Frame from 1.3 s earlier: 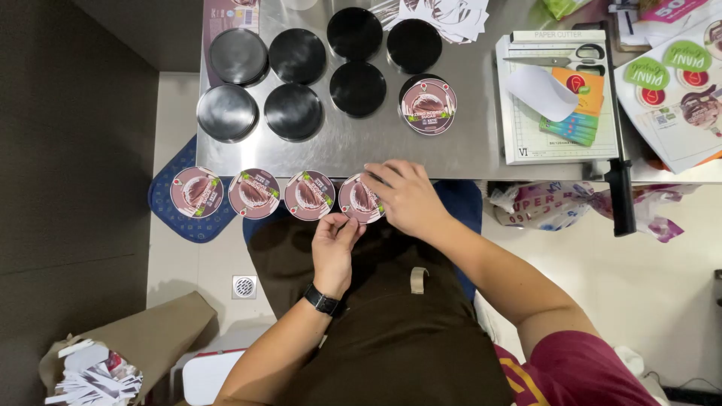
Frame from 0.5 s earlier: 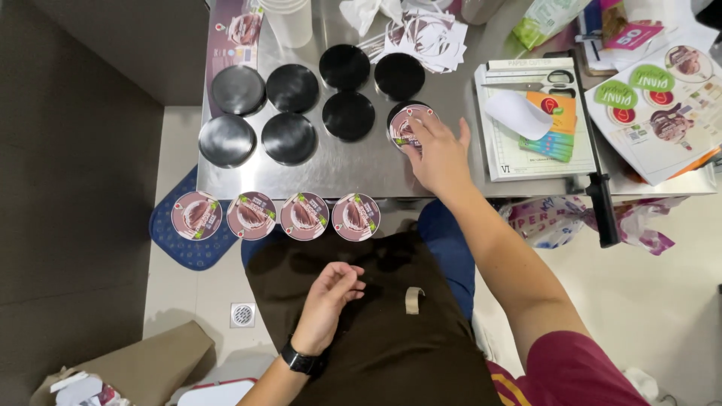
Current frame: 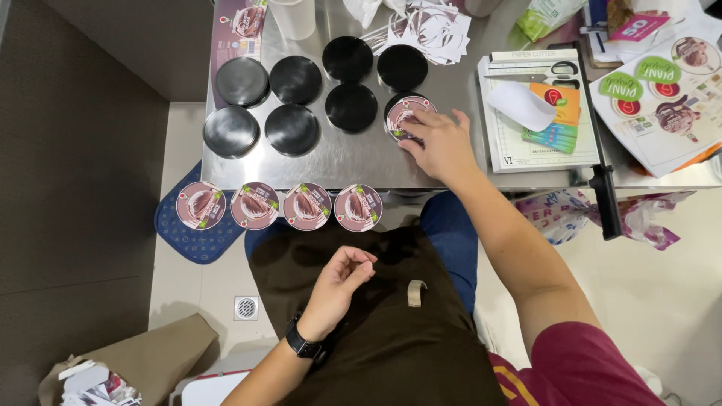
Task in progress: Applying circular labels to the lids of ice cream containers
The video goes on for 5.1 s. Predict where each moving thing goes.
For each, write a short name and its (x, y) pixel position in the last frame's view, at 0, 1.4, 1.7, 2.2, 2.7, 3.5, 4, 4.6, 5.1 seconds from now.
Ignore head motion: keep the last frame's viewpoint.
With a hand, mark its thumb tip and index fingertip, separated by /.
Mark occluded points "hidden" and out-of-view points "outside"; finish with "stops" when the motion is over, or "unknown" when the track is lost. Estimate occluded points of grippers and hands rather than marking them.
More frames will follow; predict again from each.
round pink ice cream label: (412, 120) (368, 234) (369, 227) (367, 237) (372, 246) (373, 241) (376, 240) stops
left hand: (370, 265)/(367, 264) (363, 229)/(346, 209) (367, 230)/(369, 226) (365, 232)/(365, 233) (366, 255)/(370, 259) (360, 249)/(367, 251) (364, 252)/(371, 252) (374, 240)/(378, 240) (369, 241)/(371, 247)
right hand: (402, 143)/(403, 127) (370, 239)/(373, 198) (370, 228)/(365, 227) (372, 237)/(369, 237) (380, 254)/(377, 254) (380, 250)/(378, 251) stops

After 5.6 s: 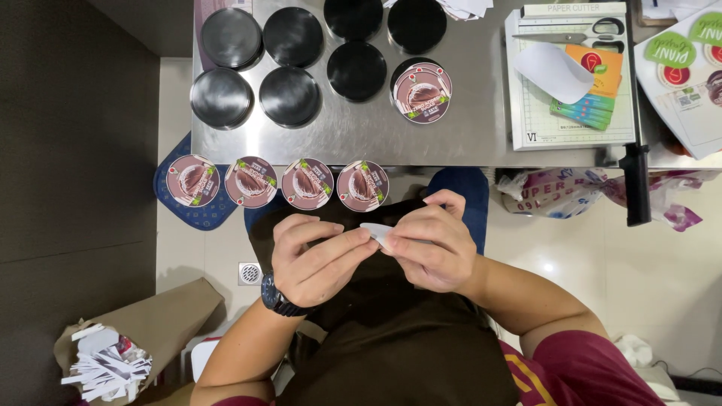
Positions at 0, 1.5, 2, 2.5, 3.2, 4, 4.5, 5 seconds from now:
round pink ice cream label: (380, 235) (387, 232) (390, 232) (393, 232) (400, 256) (402, 265) (400, 255) (417, 252)
left hand: (364, 240)/(373, 246) (373, 237)/(379, 240) (375, 241)/(385, 241) (375, 241)/(385, 241) (374, 272)/(384, 275) (352, 300)/(386, 281) (364, 281)/(386, 271) (376, 256)/(391, 252)
right hand: (388, 242)/(386, 245) (391, 239)/(391, 241) (392, 238)/(392, 238) (394, 246)/(392, 246) (405, 268)/(407, 273) (407, 271)/(409, 276) (405, 263)/(407, 268) (402, 260)/(401, 241)

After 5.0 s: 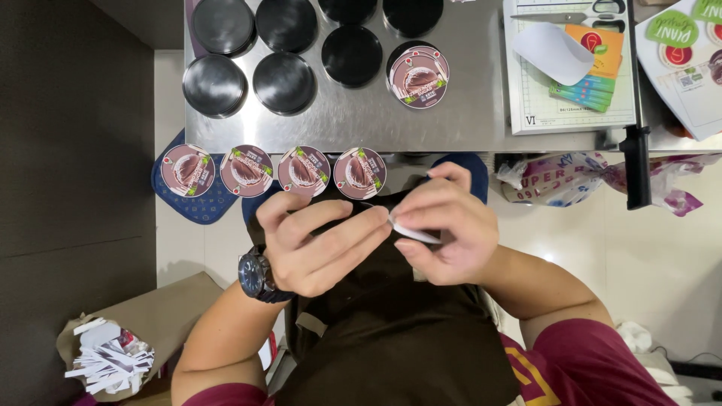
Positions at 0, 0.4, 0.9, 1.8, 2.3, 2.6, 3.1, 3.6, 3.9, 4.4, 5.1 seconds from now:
round pink ice cream label: (413, 230) (415, 219) (423, 181) (418, 163) (429, 185) (426, 177) (423, 173) stops
round pink ice cream label: (419, 77) (419, 77) (419, 77) (419, 77) (419, 77) (419, 77) (419, 77) (419, 77) (417, 78) (396, 150) (394, 210)
white label backing paper: hidden (415, 217) (432, 170) (552, 53) stops
left hand: (372, 235)/(387, 232) (399, 219)/(403, 214) (366, 184)/(366, 188) (366, 164)/(363, 168) (402, 198)/(392, 192) (406, 197)/(398, 192) (405, 195)/(399, 190) (405, 214)/(405, 215) (419, 232)/(420, 235) (353, 181)/(374, 172) (384, 198)/(393, 197)
right hand: (399, 241)/(398, 222) (412, 201)/(406, 212) (584, 65)/(558, 78) (545, 75)/(576, 55) (441, 176)/(444, 154) (429, 158)/(422, 150) (415, 151)/(427, 146) (433, 144)/(453, 138) (412, 125)/(411, 84) (404, 149)/(399, 148) (395, 196)/(390, 193)

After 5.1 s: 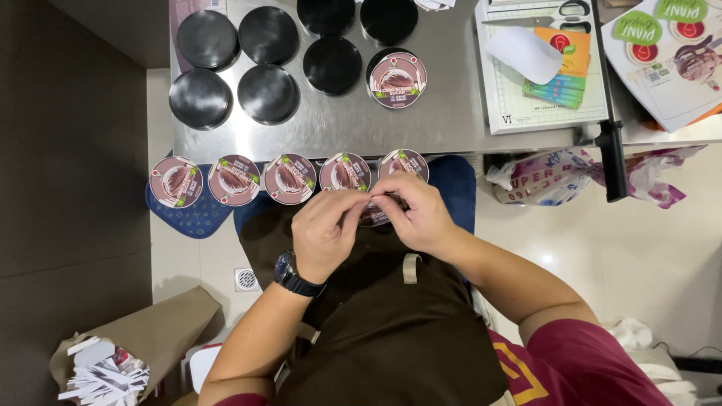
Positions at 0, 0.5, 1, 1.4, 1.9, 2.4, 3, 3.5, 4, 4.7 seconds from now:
round pink ice cream label: (375, 209) (370, 209) (373, 211) (366, 218) (361, 214) (360, 212) (372, 213) (376, 208) (371, 213) (369, 213)
left hand: (364, 197)/(372, 195) (363, 204)/(367, 206) (367, 217)/(373, 216) (353, 236)/(367, 232) (347, 235)/(363, 228) (345, 231)/(363, 225) (355, 225)/(369, 219) (364, 212)/(373, 214) (358, 222)/(367, 221) (348, 238)/(365, 229)
right hand: (375, 196)/(371, 193) (374, 212)/(372, 208) (375, 227)/(377, 221) (375, 237)/(376, 230) (372, 235)/(374, 229) (372, 230)/(375, 225) (374, 225)/(377, 219) (379, 226)/(380, 220) (378, 232)/(380, 226) (376, 231)/(378, 227)

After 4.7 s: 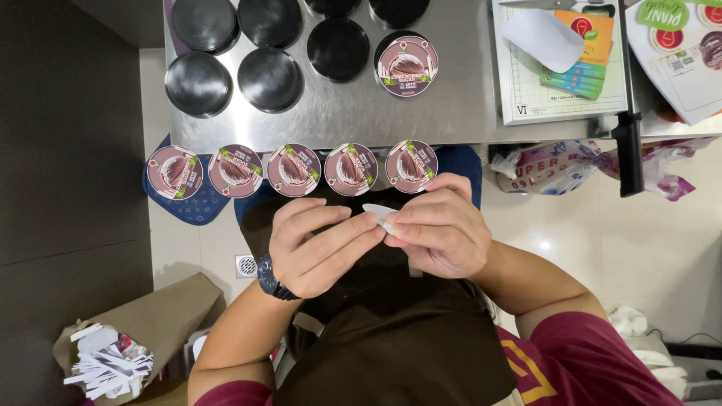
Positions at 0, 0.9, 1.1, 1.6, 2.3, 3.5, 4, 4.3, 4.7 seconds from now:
round pink ice cream label: (384, 217) (395, 219) (403, 184) (441, 150) (484, 163) stops
round pink ice cream label: (407, 65) (407, 65) (407, 65) (407, 65) (407, 65) (410, 69) (418, 67) (438, 151) (404, 183)
white label backing paper: hidden (398, 206) (496, 91) (547, 40) stops
left hand: (362, 245)/(380, 234) (386, 215)/(398, 211) (361, 200)/(364, 206) (398, 158)/(391, 158) (437, 151)/(460, 136) (402, 89)/(401, 92) (408, 76)/(419, 66) (424, 173)/(435, 172) (401, 165)/(406, 161)
right hand: (390, 234)/(392, 230) (403, 194)/(403, 204) (504, 93)/(504, 94) (517, 116)/(515, 111) (489, 165)/(487, 171) (526, 169)/(513, 169) (507, 160)/(488, 152) (447, 146)/(442, 131) (409, 174)/(401, 163)

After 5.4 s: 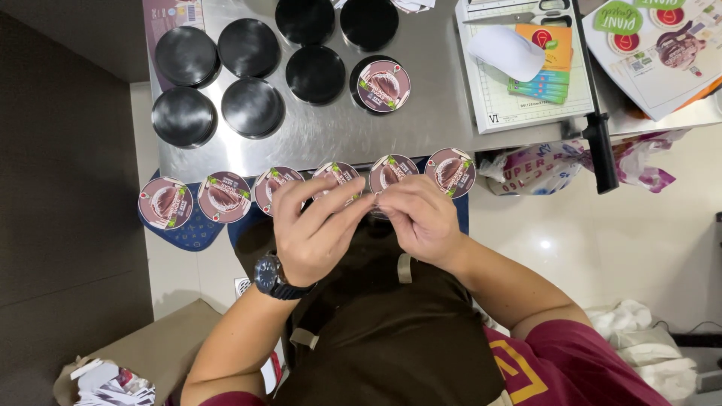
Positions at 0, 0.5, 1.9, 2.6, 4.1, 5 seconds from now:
round pink ice cream label: (378, 208) (380, 215) (389, 230) (390, 223) (389, 244) (389, 248)
left hand: (367, 199)/(371, 198) (373, 208)/(374, 208) (376, 232)/(381, 239) (376, 227)/(382, 231) (374, 253)/(382, 253) (372, 257)/(383, 258)
right hand: (384, 203)/(377, 200) (387, 216)/(380, 211) (400, 239)/(393, 231) (401, 232)/(392, 224) (403, 253)/(396, 248) (406, 255)/(397, 250)

